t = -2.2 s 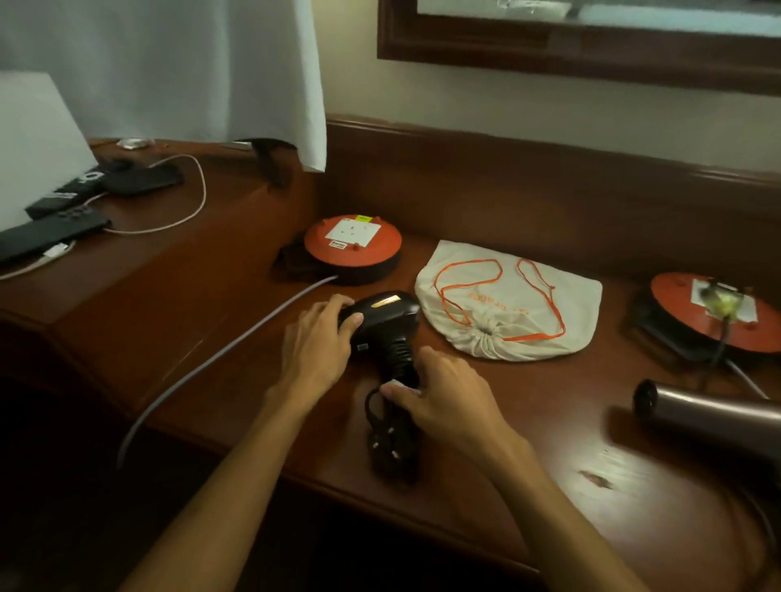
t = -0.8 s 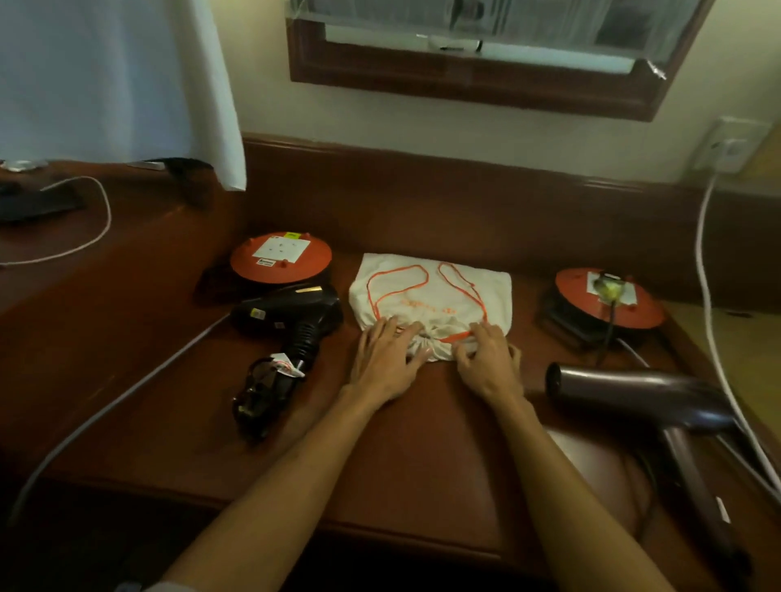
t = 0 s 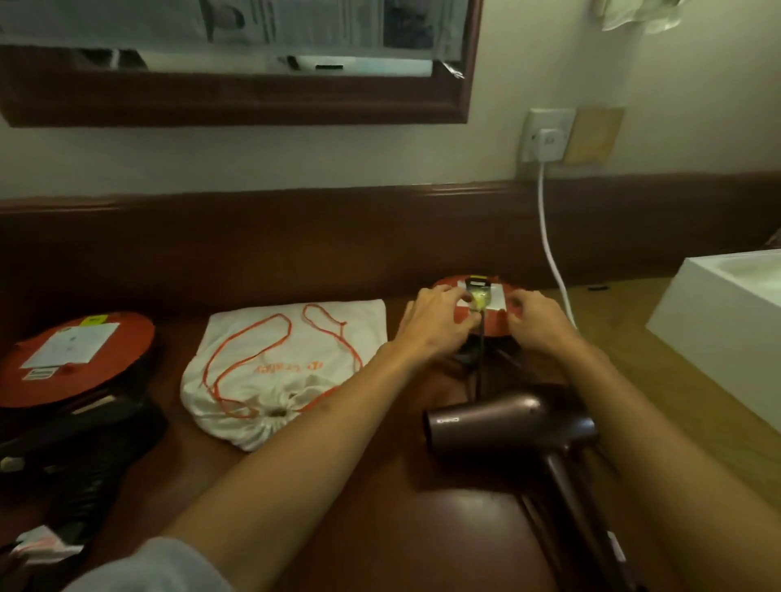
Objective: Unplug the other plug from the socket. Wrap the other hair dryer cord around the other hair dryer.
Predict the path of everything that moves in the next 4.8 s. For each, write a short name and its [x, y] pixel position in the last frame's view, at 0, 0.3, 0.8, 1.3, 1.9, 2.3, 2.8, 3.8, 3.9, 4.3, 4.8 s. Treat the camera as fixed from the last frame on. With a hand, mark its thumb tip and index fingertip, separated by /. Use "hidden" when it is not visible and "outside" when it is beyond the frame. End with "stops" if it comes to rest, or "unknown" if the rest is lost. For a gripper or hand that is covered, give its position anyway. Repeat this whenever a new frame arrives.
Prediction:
metallic purple hair dryer with cord: [543, 433] [543, 433] [543, 433] [543, 433] [543, 433] [543, 433] [531, 434] [385, 460] [362, 449] [324, 450] [331, 441]
left hand: [479, 312]/[468, 291] [494, 303]/[474, 276] [482, 308]/[470, 277] [472, 318]/[449, 278] [464, 310]/[443, 276] [389, 335]/[387, 319] [467, 446]/[449, 387] [433, 473]/[434, 402] [397, 463]/[395, 399] [332, 450]/[328, 419] [327, 415]/[345, 432]
right hand: [511, 315]/[507, 303] [504, 297]/[497, 287] [501, 294]/[495, 277] [460, 294]/[487, 284] [481, 278]/[506, 268] [402, 332]/[407, 305] [487, 355]/[496, 358] [443, 495]/[461, 437] [444, 456]/[454, 396] [453, 406]/[457, 415] [338, 472]/[340, 454]

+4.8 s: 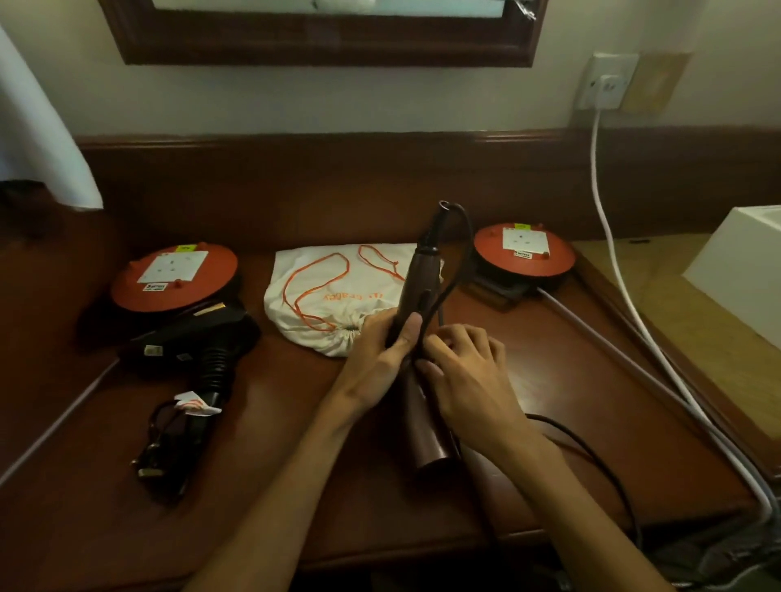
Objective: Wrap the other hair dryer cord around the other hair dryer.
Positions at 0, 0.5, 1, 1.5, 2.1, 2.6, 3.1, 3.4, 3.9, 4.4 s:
metallic purple hair dryer with cord: [411, 342] [405, 343] [415, 346] [425, 342] [446, 380] [435, 358] [427, 360] [425, 360] [433, 372] [449, 384]
left hand: [420, 312]/[426, 332] [426, 321]/[414, 286] [434, 344]/[423, 274] [444, 347]/[429, 310] [474, 399]/[462, 309] [453, 375]/[448, 314] [439, 381]/[446, 332] [439, 380]/[434, 330] [450, 390]/[457, 337] [456, 399]/[466, 315]
right hand: [423, 361]/[421, 351] [497, 380]/[477, 346] [520, 364]/[511, 358] [518, 362]/[508, 363] [479, 311]/[498, 314] [458, 337]/[457, 355] [478, 406]/[486, 432] [466, 406]/[464, 416] [497, 368]/[499, 375] [475, 361]/[482, 368]

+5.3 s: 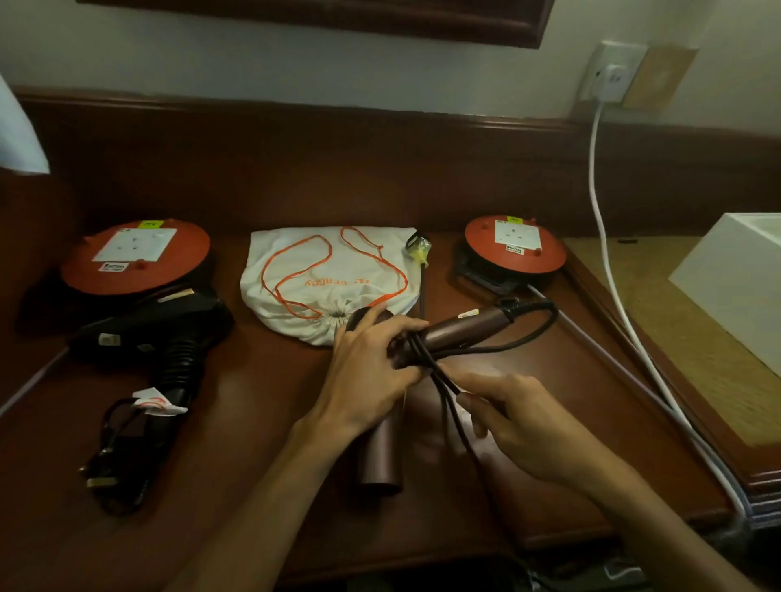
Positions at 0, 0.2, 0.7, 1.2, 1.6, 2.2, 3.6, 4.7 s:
metallic purple hair dryer with cord: [409, 352] [404, 358] [415, 381] [410, 373] [394, 355] [399, 379] [392, 355] [409, 395]
left hand: [423, 369]/[429, 320] [426, 376]/[433, 321] [427, 397]/[435, 324] [439, 394]/[449, 329] [431, 372]/[426, 312] [423, 396]/[442, 342] [417, 375]/[424, 315] [458, 409]/[448, 359]
right hand: [460, 393]/[423, 366] [456, 397]/[438, 405] [440, 341]/[464, 351] [455, 349]/[457, 365] [534, 422]/[490, 415] [453, 362]/[473, 368] [457, 401]/[445, 378] [450, 373]/[482, 377]

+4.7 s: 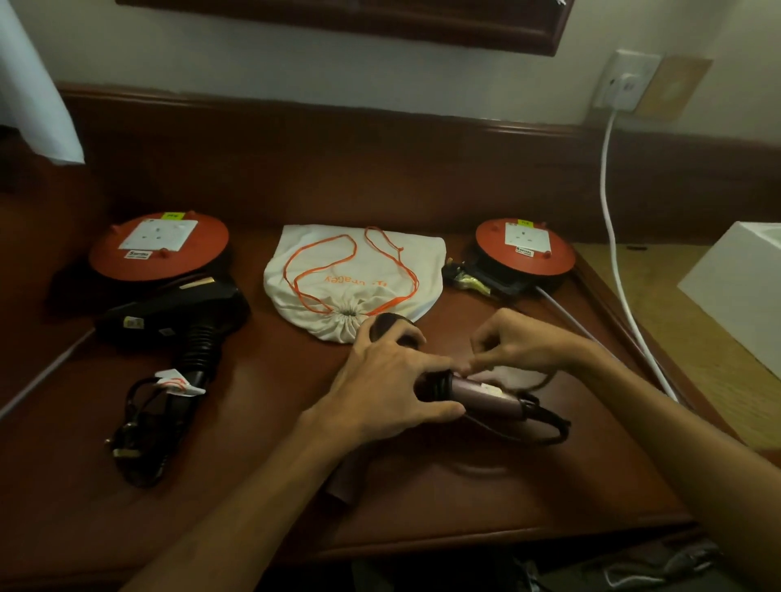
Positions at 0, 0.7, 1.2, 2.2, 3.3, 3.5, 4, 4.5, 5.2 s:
metallic purple hair dryer with cord: [417, 386] [399, 363] [395, 367] [388, 379] [365, 349] [373, 363] [374, 364] [370, 346] [368, 340]
left hand: [466, 399]/[457, 353] [439, 355]/[444, 326] [445, 372]/[444, 340] [430, 392]/[433, 343] [416, 361]/[413, 317] [432, 384]/[431, 334] [443, 374]/[434, 317] [434, 337]/[428, 316] [434, 317]/[415, 309]
right hand: [458, 367]/[489, 372] [468, 402]/[486, 431] [457, 404]/[447, 387] [436, 360]/[434, 373] [435, 380]/[429, 370] [461, 365]/[466, 365] [436, 340]/[435, 355] [458, 353]/[453, 345] [456, 370]/[444, 376]

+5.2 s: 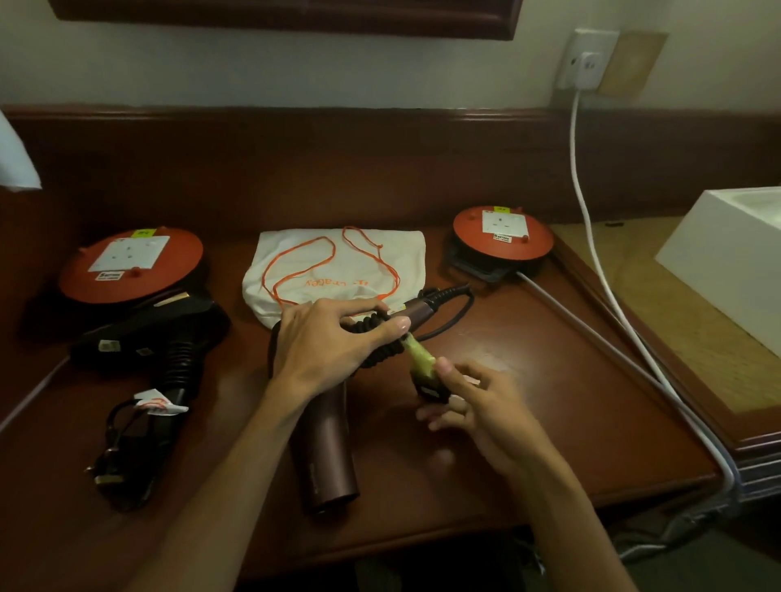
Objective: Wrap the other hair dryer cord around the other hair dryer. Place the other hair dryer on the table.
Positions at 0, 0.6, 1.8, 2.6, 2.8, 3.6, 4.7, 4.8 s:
metallic purple hair dryer with cord: [348, 342] [351, 347] [360, 340] [376, 373] [371, 384] [481, 337] [543, 307] [551, 308]
left hand: [410, 313]/[392, 307] [414, 332]/[399, 302] [417, 316]/[398, 300] [450, 378]/[438, 327] [384, 410]/[325, 326] [482, 348]/[455, 304] [415, 300]/[415, 287] [346, 294]/[347, 290]
right hand: [438, 363]/[429, 370] [459, 344]/[446, 333] [466, 340]/[463, 310] [493, 424]/[480, 374] [462, 412]/[453, 347] [475, 379]/[513, 309] [506, 304]/[533, 273] [441, 307]/[444, 299]

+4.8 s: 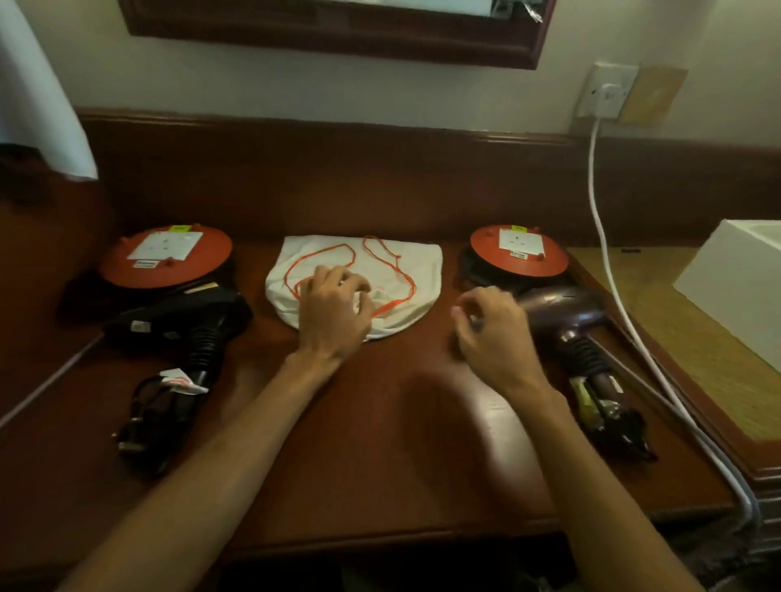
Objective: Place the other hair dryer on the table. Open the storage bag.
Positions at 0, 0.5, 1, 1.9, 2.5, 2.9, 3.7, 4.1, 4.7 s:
left hand: [365, 295]/[365, 292] [352, 309]/[339, 304] [351, 311]/[339, 307] [331, 307]/[325, 299] [335, 300]/[332, 291] [314, 307]/[328, 309] [294, 303]/[288, 272] [265, 321]/[269, 284] [256, 300]/[242, 290]
right hand: [456, 311]/[459, 304] [356, 318]/[361, 314] [349, 319]/[363, 321] [367, 302]/[363, 288] [365, 305]/[350, 278] [395, 289]/[394, 282] [425, 295]/[429, 248] [434, 291]/[450, 256] [455, 288]/[444, 281]

